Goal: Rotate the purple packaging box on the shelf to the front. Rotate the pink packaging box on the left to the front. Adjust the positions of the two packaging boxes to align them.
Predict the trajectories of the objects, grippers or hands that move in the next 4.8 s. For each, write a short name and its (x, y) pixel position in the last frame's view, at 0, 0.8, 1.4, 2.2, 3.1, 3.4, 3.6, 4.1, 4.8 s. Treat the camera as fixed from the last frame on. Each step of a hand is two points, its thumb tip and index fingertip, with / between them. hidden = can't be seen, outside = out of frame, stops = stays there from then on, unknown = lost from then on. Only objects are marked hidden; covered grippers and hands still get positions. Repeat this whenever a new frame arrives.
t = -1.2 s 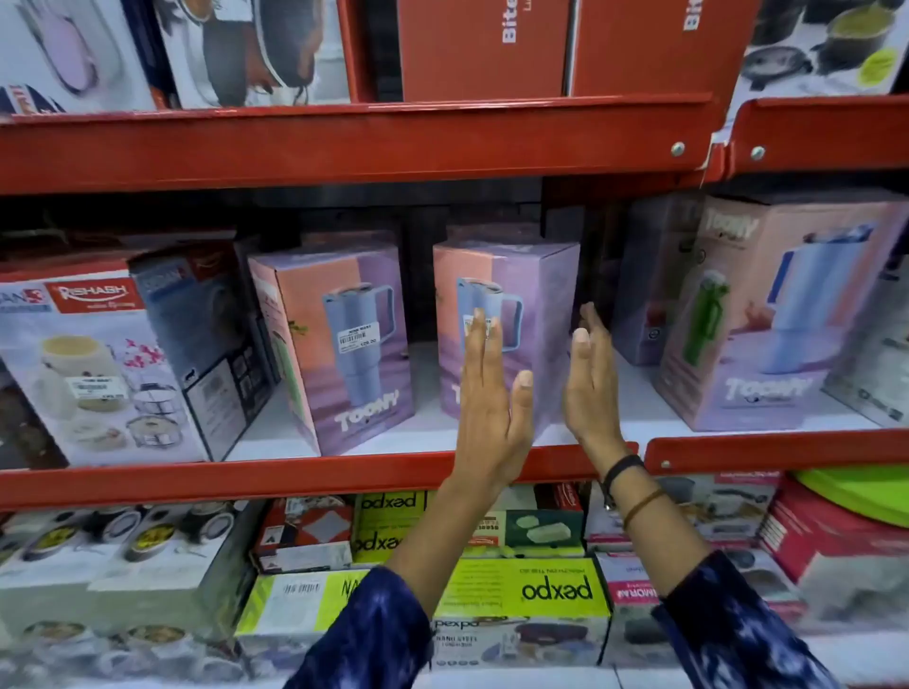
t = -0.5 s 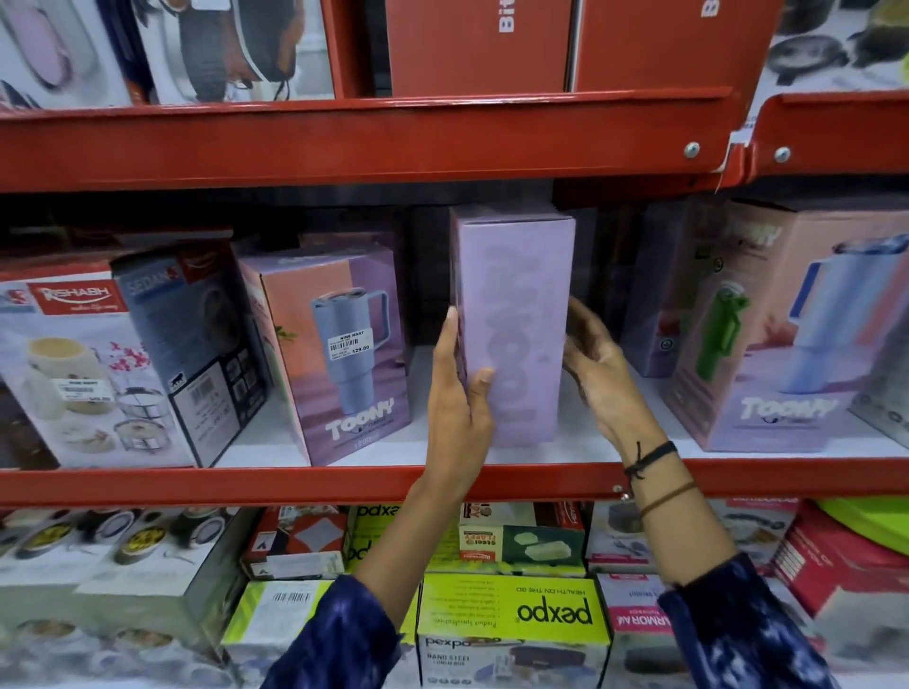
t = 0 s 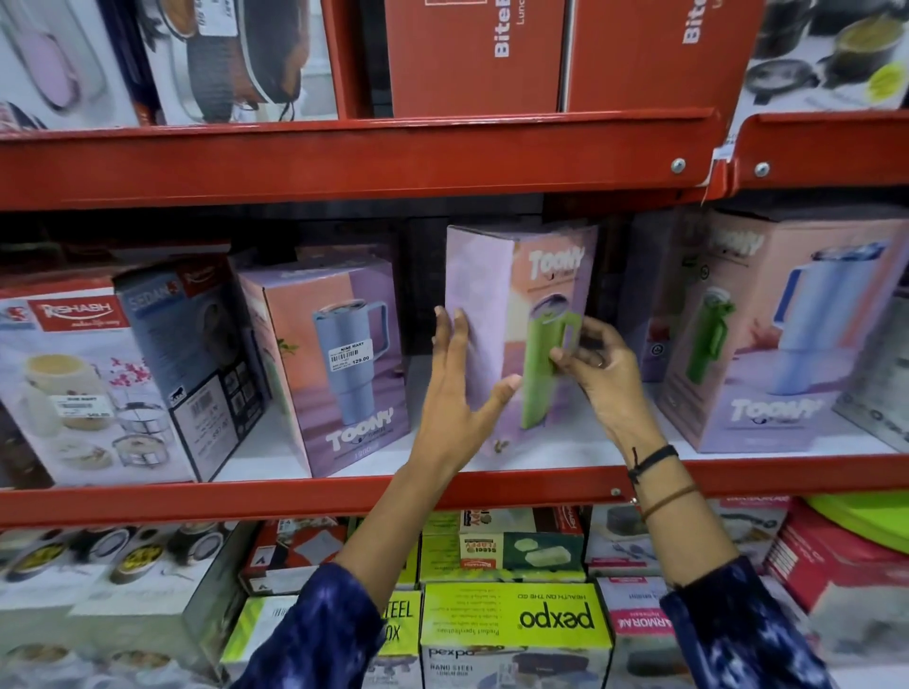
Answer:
purple and pink Toony tumbler box: (328, 362) (328, 362) (328, 362) (318, 340) (332, 348) (338, 357) (327, 360) (317, 375) (314, 378)
left hand: (520, 376)/(460, 306) (452, 385)/(433, 336) (246, 386)/(235, 346) (252, 364)/(276, 340) (214, 369)/(259, 357) (226, 381)/(270, 363) (223, 387)/(259, 350) (194, 418)/(244, 372) (351, 435)/(371, 377)
right hand: (551, 356)/(567, 323) (561, 373)/(574, 354) (301, 408)/(348, 355) (265, 396)/(363, 330) (368, 397)/(392, 346) (373, 406)/(396, 362) (387, 380)/(390, 373) (415, 398)/(396, 395) (539, 393)/(520, 368)

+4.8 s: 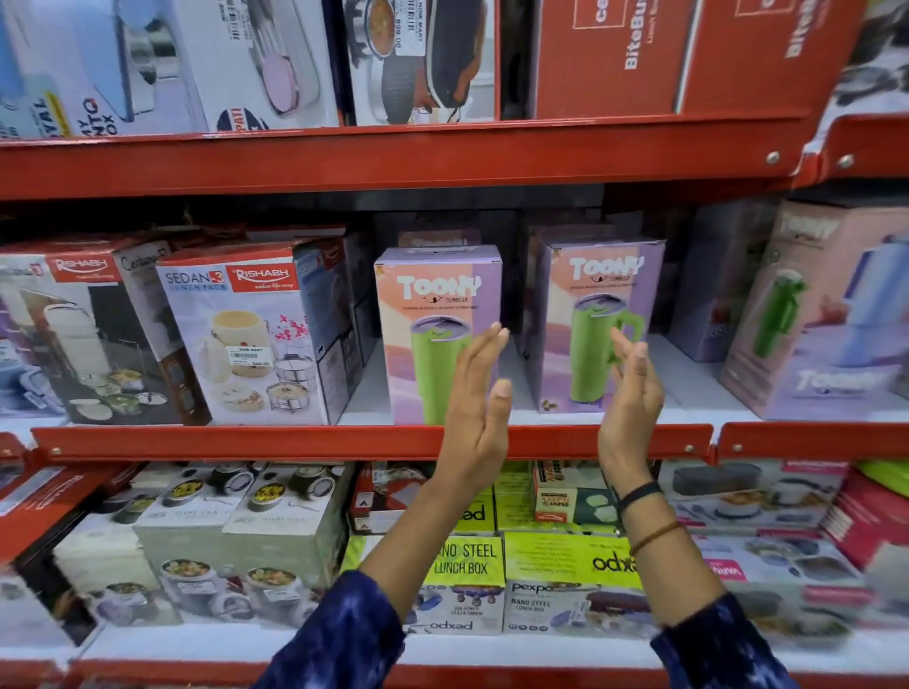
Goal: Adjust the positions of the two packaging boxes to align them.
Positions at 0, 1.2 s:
left hand: (506, 370)/(506, 331) (570, 360)/(548, 328)
right hand: (640, 350)/(615, 333) (702, 358)/(663, 355)

